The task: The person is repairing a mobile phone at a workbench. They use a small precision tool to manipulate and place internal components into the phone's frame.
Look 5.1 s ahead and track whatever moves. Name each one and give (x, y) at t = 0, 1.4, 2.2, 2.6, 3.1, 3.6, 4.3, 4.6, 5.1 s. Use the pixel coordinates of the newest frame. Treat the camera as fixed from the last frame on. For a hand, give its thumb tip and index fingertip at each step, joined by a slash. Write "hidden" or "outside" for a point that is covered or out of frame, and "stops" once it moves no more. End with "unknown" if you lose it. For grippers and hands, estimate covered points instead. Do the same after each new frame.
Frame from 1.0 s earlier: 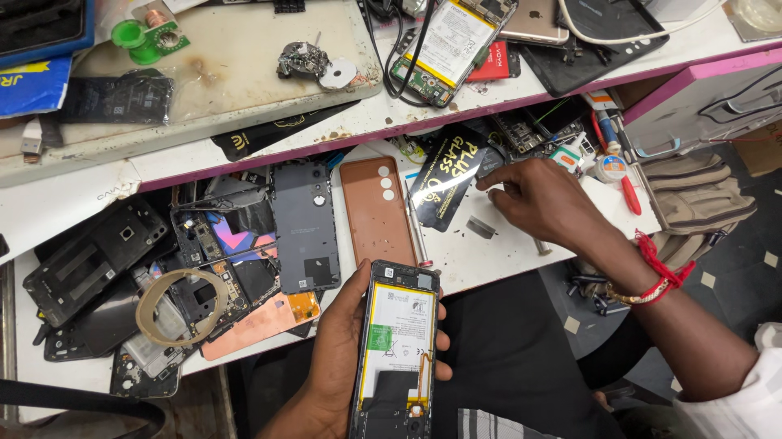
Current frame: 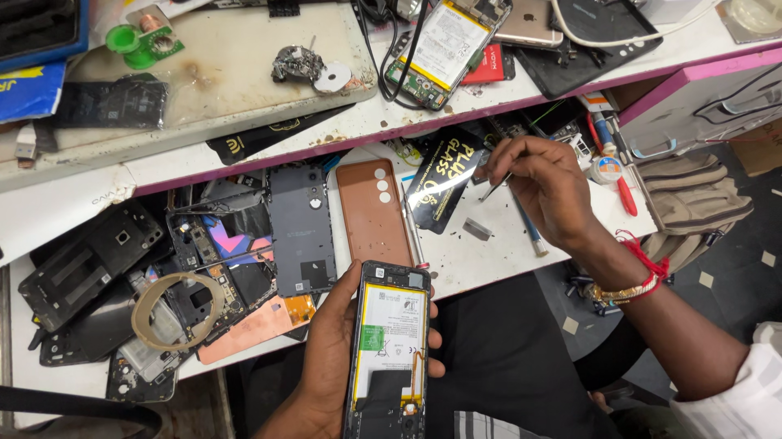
metal tweezers: (497, 184) (393, 296) (394, 300) (394, 303) (393, 305) (396, 316) stops
left hand: (353, 263)/(425, 285) (335, 262)/(413, 282) (338, 262)/(419, 281) (338, 261)/(421, 282) (340, 260)/(417, 279) (348, 260)/(422, 281) (347, 259)/(420, 282) (346, 261)/(420, 284) (352, 258)/(426, 286)
right hand: (516, 168)/(501, 175) (412, 325)/(373, 296) (413, 321)/(377, 297) (409, 331)/(375, 302) (411, 328)/(375, 302) (412, 347)/(370, 319) (417, 339)/(372, 317) (419, 351)/(368, 318) (414, 344)/(374, 319)

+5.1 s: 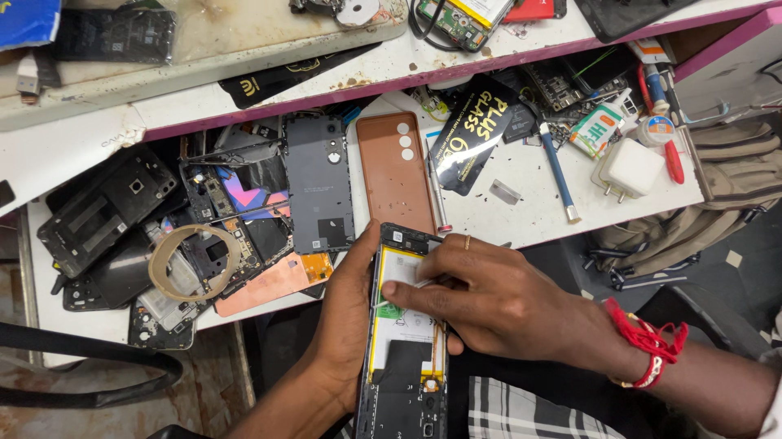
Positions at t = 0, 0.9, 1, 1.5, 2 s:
left hand: (366, 222)/(446, 257) (367, 223)/(441, 264) (364, 224)/(442, 259) (356, 225)/(424, 255) (355, 228)/(430, 257)
right hand: (431, 319)/(389, 290) (429, 347)/(380, 309) (432, 333)/(386, 296) (410, 313)/(402, 287) (411, 306)/(417, 277)

